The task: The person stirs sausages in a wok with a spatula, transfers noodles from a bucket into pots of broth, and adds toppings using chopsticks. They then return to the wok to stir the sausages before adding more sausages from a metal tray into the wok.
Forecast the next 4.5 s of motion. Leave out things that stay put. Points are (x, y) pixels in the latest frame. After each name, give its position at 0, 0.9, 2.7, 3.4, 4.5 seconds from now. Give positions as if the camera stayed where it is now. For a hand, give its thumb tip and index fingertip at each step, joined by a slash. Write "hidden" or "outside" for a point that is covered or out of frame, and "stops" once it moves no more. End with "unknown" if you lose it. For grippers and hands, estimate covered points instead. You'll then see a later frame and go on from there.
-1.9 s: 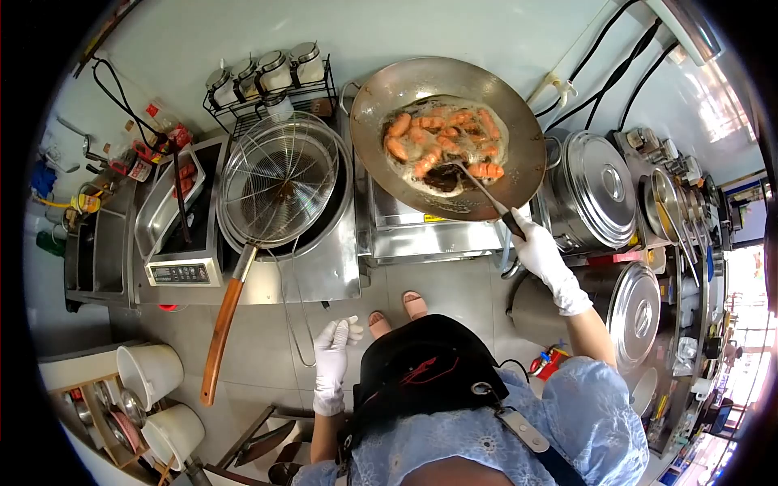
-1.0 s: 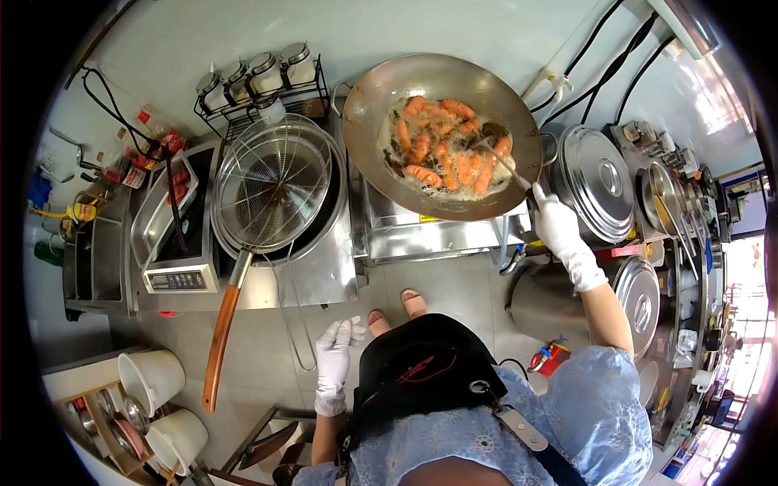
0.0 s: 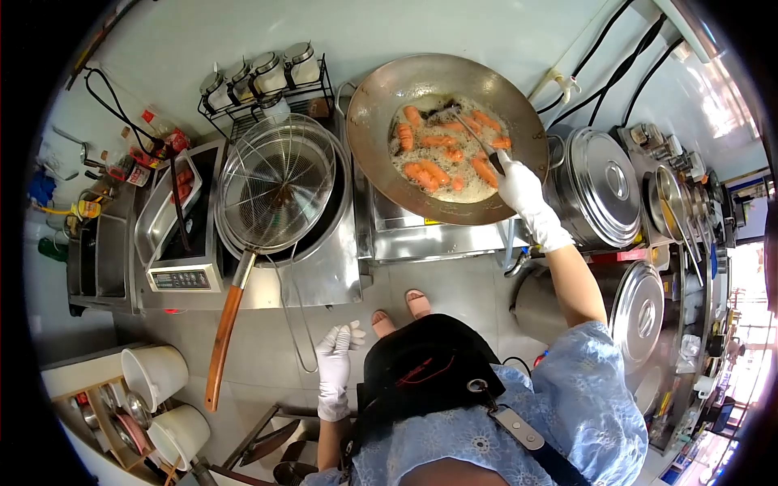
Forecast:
metal spatula with dark handle: (472, 134) (531, 208) (491, 171) (491, 171) (481, 168)
right hand: (501, 175)/(501, 152) (576, 273)/(576, 239) (511, 238)/(500, 238) (502, 218)/(490, 210) (504, 210)/(505, 203)

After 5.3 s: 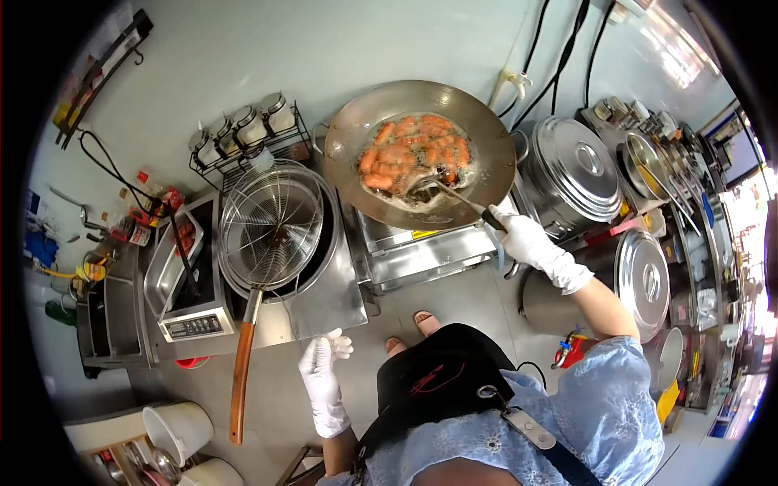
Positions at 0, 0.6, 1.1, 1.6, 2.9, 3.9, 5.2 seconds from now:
metal spatula with dark handle: (459, 198) (449, 152) (452, 197) (438, 148) (448, 187) (479, 192) (492, 162)
batch of orange scored sausages: (413, 152) (419, 149) (423, 163) (411, 145) (414, 148) (417, 160) (398, 157)
right hand: (501, 228)/(492, 208) (496, 181)/(482, 162) (497, 228)/(488, 204) (476, 177)/(466, 158) (487, 219)/(482, 193) (524, 220)/(510, 193) (536, 213)/(528, 182)

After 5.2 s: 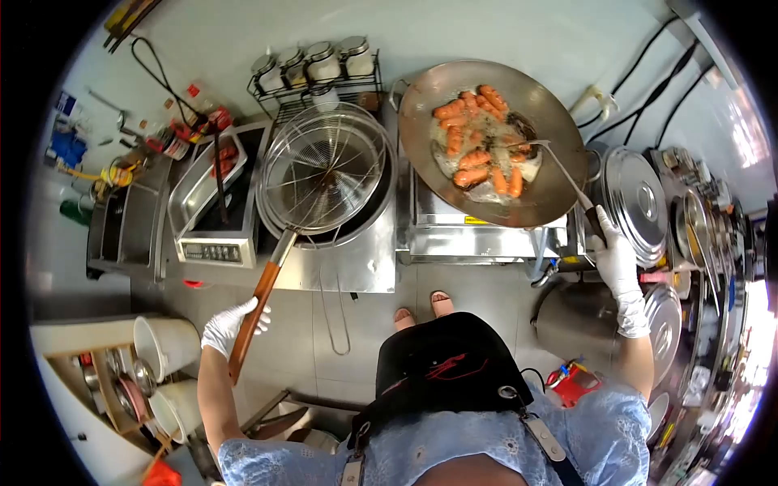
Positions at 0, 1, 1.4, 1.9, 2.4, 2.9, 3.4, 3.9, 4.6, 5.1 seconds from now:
metal spatula with dark handle: (565, 174) (497, 120) (513, 154) (567, 156) (589, 188) (550, 195) (512, 145) (509, 170) (524, 150) (546, 163)
wire skimmer with wooden handle: (293, 226) (282, 225) (299, 235) (308, 228) (308, 231) (306, 236) (310, 240) (314, 236) (309, 231) (305, 241)
batch of orange scored sausages: (481, 140) (481, 142) (499, 150) (498, 148) (501, 150) (489, 142) (481, 130) (489, 143) (492, 144) (495, 154)
left hand: (256, 300)/(268, 312) (312, 358)/(313, 356) (340, 366)/(338, 363) (356, 367)/(353, 364) (360, 372)/(354, 367) (360, 375)/(355, 370) (362, 381)/(356, 376) (361, 376)/(356, 371) (356, 377)/(352, 370) (354, 383)/(350, 377)
right hand: (596, 241)/(599, 209) (537, 168)/(536, 143) (559, 200)/(555, 175) (606, 212)/(607, 185) (631, 244)/(632, 215) (589, 239)/(589, 212) (544, 192)/(545, 169) (546, 215)/(547, 190) (570, 208)/(569, 178) (586, 220)/(585, 191)

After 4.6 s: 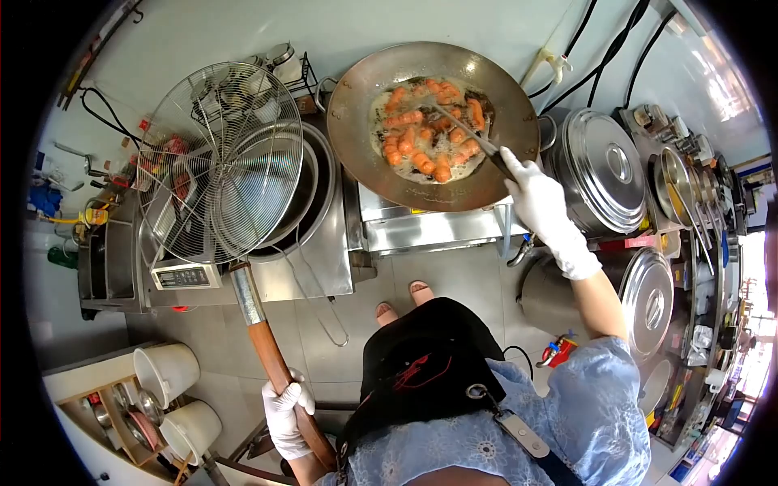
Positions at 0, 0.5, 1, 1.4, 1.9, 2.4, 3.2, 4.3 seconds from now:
metal spatula with dark handle: (464, 128) (491, 138) (468, 149) stops
wire skimmer with wooden handle: (237, 252) (237, 260) (242, 261) (260, 242) (265, 234) stops
long dark chopsticks: hidden hidden hidden (172, 207) (172, 207) (163, 208) (148, 233) (520, 202)
rectangular metal tray: (167, 213) (167, 213) (167, 213) (167, 213) (167, 213) (167, 213) (150, 228) (332, 78)
small clump of red sausages: hidden hidden hidden (181, 189) (181, 189) (181, 189) (178, 205) (379, 139)
left hand: (298, 385)/(299, 378) (299, 391)/(301, 384) (299, 381)/(299, 377) (293, 341)/(299, 344) (270, 322)/(281, 326) (163, 266)/(170, 263) (143, 252)/(145, 255) (303, 91)/(300, 91)
right hand: (513, 183)/(507, 149) (535, 193)/(530, 161) (503, 207)/(500, 175) (500, 198)/(503, 166) (195, 217)/(178, 214) (175, 226)/(170, 223) (150, 244)/(146, 236) (576, 230)/(567, 221)

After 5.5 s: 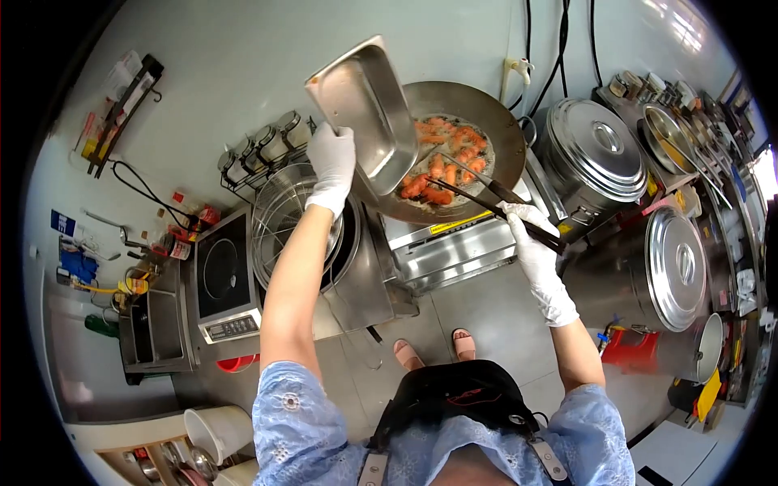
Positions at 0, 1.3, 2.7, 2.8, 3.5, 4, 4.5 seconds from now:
metal spatula with dark handle: (474, 174) (474, 174) (505, 195) (489, 195) (447, 145) (488, 191) (436, 146)
long dark chopsticks: (496, 211) (239, 283) (233, 390) (232, 389) (215, 388) (222, 378) (232, 388)
rectangular metal tray: (366, 115) (214, 279) stops
batch of orange scored sausages: (447, 156) (447, 156) (432, 157) (431, 156) (430, 143) (441, 164) (431, 152)
left hand: (341, 127)/(336, 134) (221, 296)/(237, 291) (237, 386)/(251, 379) (236, 386)/(248, 379) (223, 388)/(236, 382) (231, 380)/(246, 373) (239, 387)/(254, 379)
right hand: (506, 217)/(507, 212) (302, 288)/(287, 280) (561, 232)/(544, 201) (536, 234)/(526, 205) (474, 174)/(466, 156) (512, 218)/(501, 197) (474, 176)/(462, 157)

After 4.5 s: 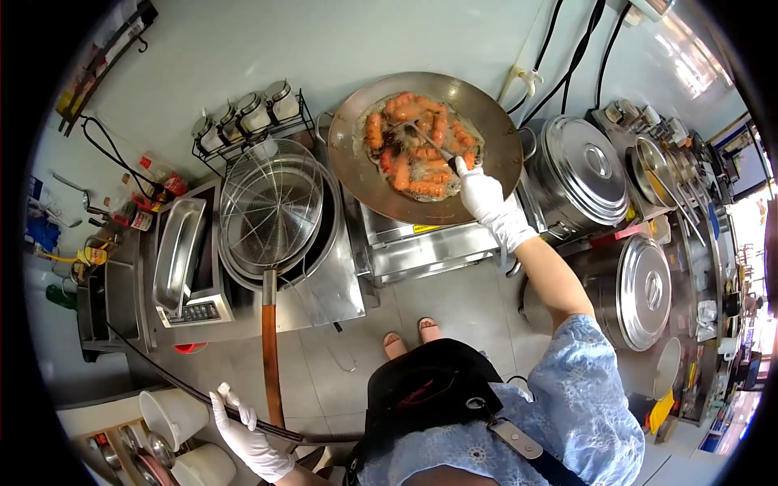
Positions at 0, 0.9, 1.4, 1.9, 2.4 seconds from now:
metal spatula with dark handle: (432, 142) (516, 155) (473, 176) (487, 178) (484, 164)
long dark chopsticks: (201, 395) (218, 375) (217, 373) (218, 380) (221, 381)
left hand: (208, 394)/(224, 385) (231, 380)/(247, 371) (233, 378)/(248, 371) (233, 383)/(247, 375) (237, 386)/(250, 378)
right hand: (470, 181)/(461, 159) (564, 208)/(558, 175) (516, 213)/(504, 187) (542, 225)/(533, 193) (531, 212)/(525, 183)

